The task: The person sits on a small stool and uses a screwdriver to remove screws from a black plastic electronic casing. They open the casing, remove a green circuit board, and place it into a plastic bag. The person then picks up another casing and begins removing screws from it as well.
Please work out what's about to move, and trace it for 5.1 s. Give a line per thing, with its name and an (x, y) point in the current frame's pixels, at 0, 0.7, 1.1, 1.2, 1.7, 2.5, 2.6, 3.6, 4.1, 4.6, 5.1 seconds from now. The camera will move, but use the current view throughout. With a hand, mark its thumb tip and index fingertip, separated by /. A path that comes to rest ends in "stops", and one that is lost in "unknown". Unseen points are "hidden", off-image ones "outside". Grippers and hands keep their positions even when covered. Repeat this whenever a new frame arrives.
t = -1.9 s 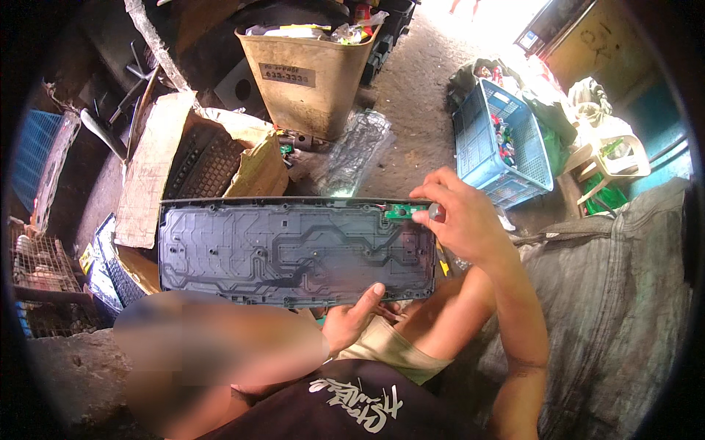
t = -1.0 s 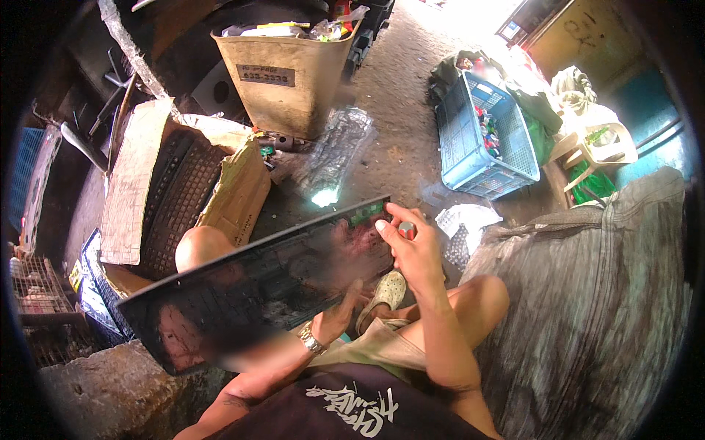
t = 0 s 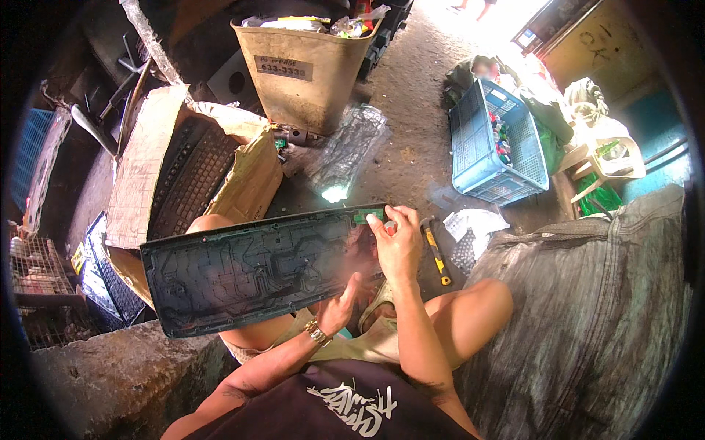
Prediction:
black keyboard casing half: (264, 269) (258, 258) (265, 257) (264, 257) (264, 254) (258, 259) (258, 259) (260, 252) (67, 221) (69, 301) hidden
small green circuit board: (369, 217) (360, 256) (374, 101) hidden hidden hidden hidden hidden hidden hidden hidden
screwdriver: (390, 227) (408, 257) (398, 248) (395, 246) (385, 238) (367, 241) (367, 240) hidden hidden hidden (482, 136)
printed transparent keyboard membrane: (264, 272) (258, 260) (265, 259) (262, 259) (261, 257) (256, 261) (256, 261) (448, 195) (476, 231) (452, 252) (389, 194)
clear plastic spacer sheet: hidden hidden hidden hidden hidden hidden hidden (448, 195) (476, 231) (452, 252) (389, 194)
printed transparent keyboard membrane: hidden hidden hidden hidden hidden hidden hidden (448, 195) (476, 231) (452, 252) (389, 194)
left hand: (348, 297)/(356, 274) (341, 287)/(341, 259) (343, 278)/(352, 278) (339, 278)/(348, 278) (333, 286)/(333, 267) (320, 296)/(329, 267) (321, 296)/(330, 268) (345, 283)/(338, 259) (61, 241)/(67, 234) (376, 246)/(351, 186) (397, 171)/(387, 175)
right hand: (370, 219)/(389, 209) (393, 225)/(394, 225) (405, 111)/(408, 112) (371, 140)/(376, 138) (369, 235)/(374, 218) (351, 244)/(354, 227) (352, 245)/(354, 228) (538, 207)/(544, 202) (530, 219)/(534, 207) (477, 212)/(476, 204) (464, 139)/(471, 129)

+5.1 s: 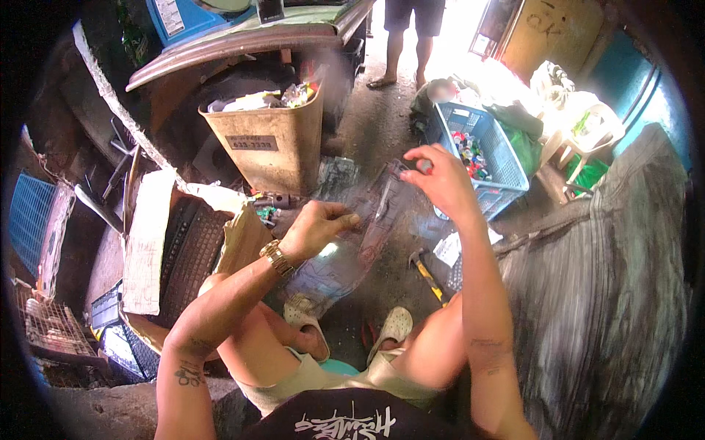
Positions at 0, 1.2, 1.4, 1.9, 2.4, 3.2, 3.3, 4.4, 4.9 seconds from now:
screwdriver: (423, 166) (457, 185) (414, 195) (399, 199) (485, 180) hidden hidden hidden hidden
printed transparent keyboard membrane: (350, 242) (282, 177) (278, 221) hidden hidden hidden hidden hidden hidden
clear plastic spacer sheet: (350, 242) (394, 212) (367, 188) (359, 188) (295, 202) (316, 293) (315, 296) (324, 225) (329, 268)
printed transparent keyboard membrane: (350, 242) (393, 209) (366, 187) (364, 183) (435, 200) (443, 188) (441, 191) (332, 209) (333, 213)
left hand: (354, 220)/(349, 225) (267, 163)/(263, 161) (322, 189)/(313, 153) (369, 203)/(364, 185) (275, 160)/(284, 165) (344, 328)/(351, 325) (344, 339)/(352, 337) (342, 274)/(344, 259) (331, 225)/(325, 227)
right hand: (406, 175)/(412, 163) (432, 176)/(433, 178) (389, 188)/(388, 183) (375, 193)/(371, 196) (467, 167)/(466, 168) (473, 165)/(478, 163) (461, 169)/(466, 165) (358, 191)/(360, 191) (340, 254)/(334, 258)

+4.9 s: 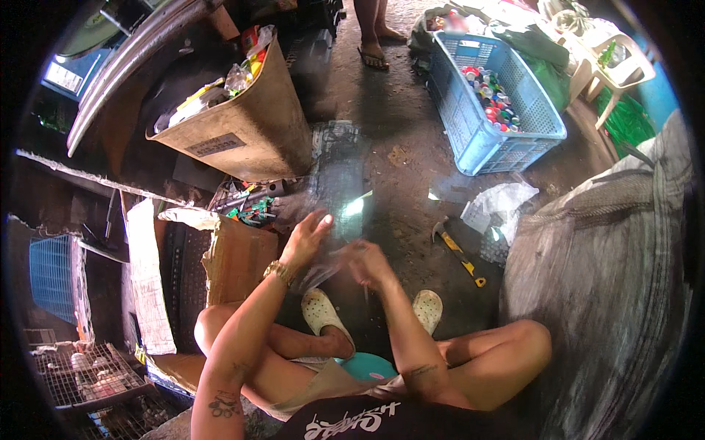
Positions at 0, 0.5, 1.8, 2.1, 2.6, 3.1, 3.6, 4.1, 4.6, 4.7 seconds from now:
screwdriver: hidden hidden hidden hidden hidden hidden (372, 261) (376, 244) (380, 227) (376, 217)
clear plastic spacer sheet: (336, 266) (493, 213) (451, 195) stops
left hand: (328, 218)/(325, 216) (338, 205)/(304, 185) (327, 198)/(296, 190) (315, 207)/(293, 198) (307, 214)/(293, 213) (311, 218)/(300, 222) (317, 228)/(299, 222) stops
right hand: (345, 249)/(341, 252) (524, 214)/(520, 217) (337, 230)/(344, 209) (340, 231)/(348, 211) (343, 247)/(352, 229) (346, 229)/(352, 216) (341, 238)/(341, 222) (344, 231)/(353, 214) (347, 219)/(345, 203) (340, 214)/(338, 201)

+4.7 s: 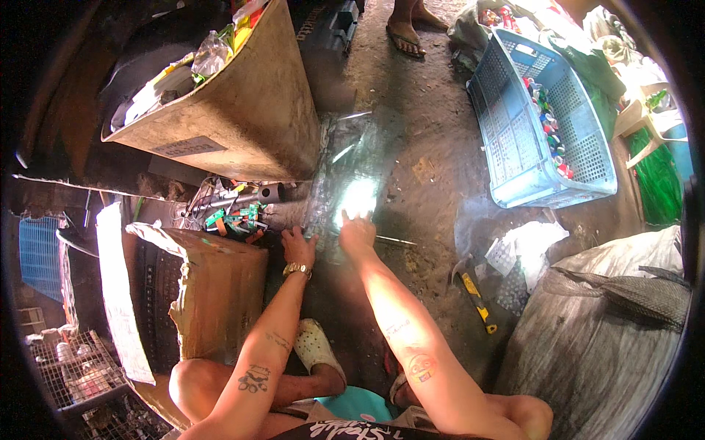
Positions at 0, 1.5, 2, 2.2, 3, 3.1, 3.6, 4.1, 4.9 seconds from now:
screwdriver: (388, 239) hidden hidden hidden hidden hidden hidden hidden (440, 262)
printed transparent keyboard membrane: (349, 185) (342, 201) stops
black HP keyboard: hidden (157, 325) (157, 325) (157, 325) (146, 307) (124, 324) (154, 403) (358, 302) (372, 292)
left hand: (316, 239)/(298, 228) (176, 253)/(174, 248) (192, 282)/(179, 273) (192, 291)/(172, 284) (175, 306)/(163, 301) (160, 322)/(151, 312) (154, 345)/(143, 315) (355, 305)/(369, 285) (361, 311)/(388, 303)
right hand: (346, 230)/(344, 212) (509, 269)/(520, 249) (470, 331)/(478, 299) (484, 329)/(491, 297) (524, 334)/(526, 301) (531, 333)/(534, 299) (599, 322)/(599, 291) (508, 335)/(509, 324) (441, 263)/(445, 255)

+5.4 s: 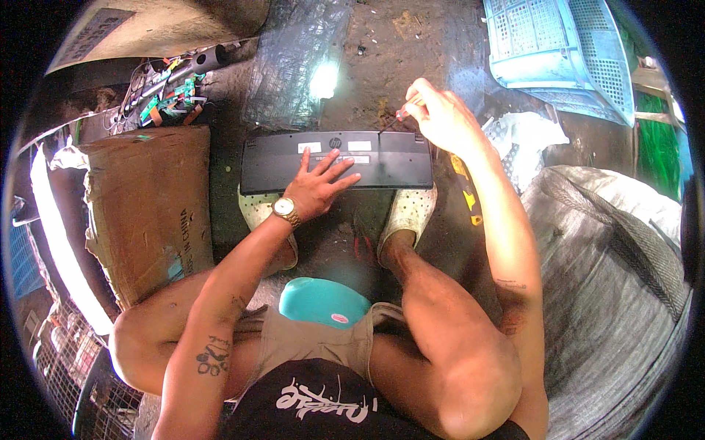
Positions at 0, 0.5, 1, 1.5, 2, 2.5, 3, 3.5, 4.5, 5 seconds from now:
screwdriver: (401, 115) (394, 104) (383, 114) (379, 112) (369, 103) (358, 94) (345, 85) hidden hidden (336, 99)
left hand: (335, 191)/(357, 176) (385, 126)/(387, 117) (380, 127)/(379, 119) (382, 124)/(378, 121) (379, 131)/(376, 127) (377, 130)/(375, 128) (350, 117)/(347, 111) (339, 126)/(338, 122) (343, 122)/(338, 115) (347, 117)/(343, 112)
right hand: (409, 106)/(412, 99) (398, 105)/(396, 96) (384, 109)/(384, 97) (393, 113)/(391, 102) (387, 117)/(384, 108) (386, 111)/(383, 94) (352, 88)/(363, 76) (335, 99)/(342, 84) (343, 102)/(336, 87) (333, 91)/(329, 75)

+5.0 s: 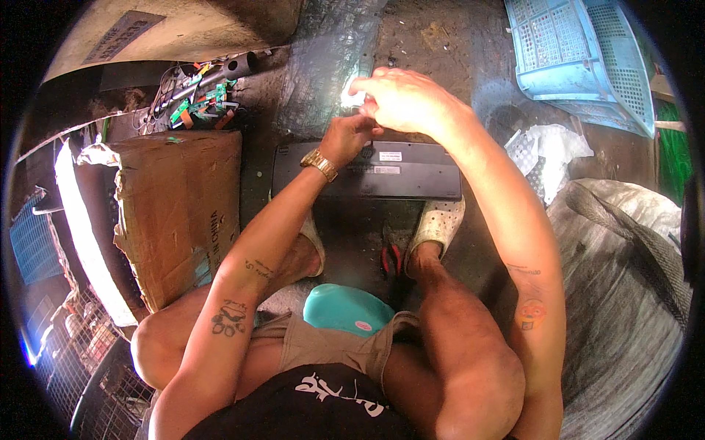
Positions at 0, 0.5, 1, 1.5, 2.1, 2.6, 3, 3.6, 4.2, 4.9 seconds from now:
screwdriver: (368, 110) hidden hidden hidden hidden (301, 112) (413, 147) (430, 163) (431, 164) (430, 174)
left hand: (378, 128)/(374, 122) (315, 136)/(312, 129) (321, 136)/(318, 132) (324, 132)/(319, 129) (326, 133)/(315, 130) (319, 124)/(313, 120) (410, 167)/(411, 158) (412, 175)/(424, 165) (422, 183)/(431, 174) (429, 185)/(431, 180)
right hand: (365, 102)/(361, 86) (310, 123)/(300, 110) (319, 118)/(316, 111) (310, 113)/(298, 102) (311, 115)/(297, 102) (299, 103)/(290, 86) (414, 140)/(410, 123) (435, 164)/(444, 151) (439, 172)/(445, 161) (444, 176)/(443, 162)

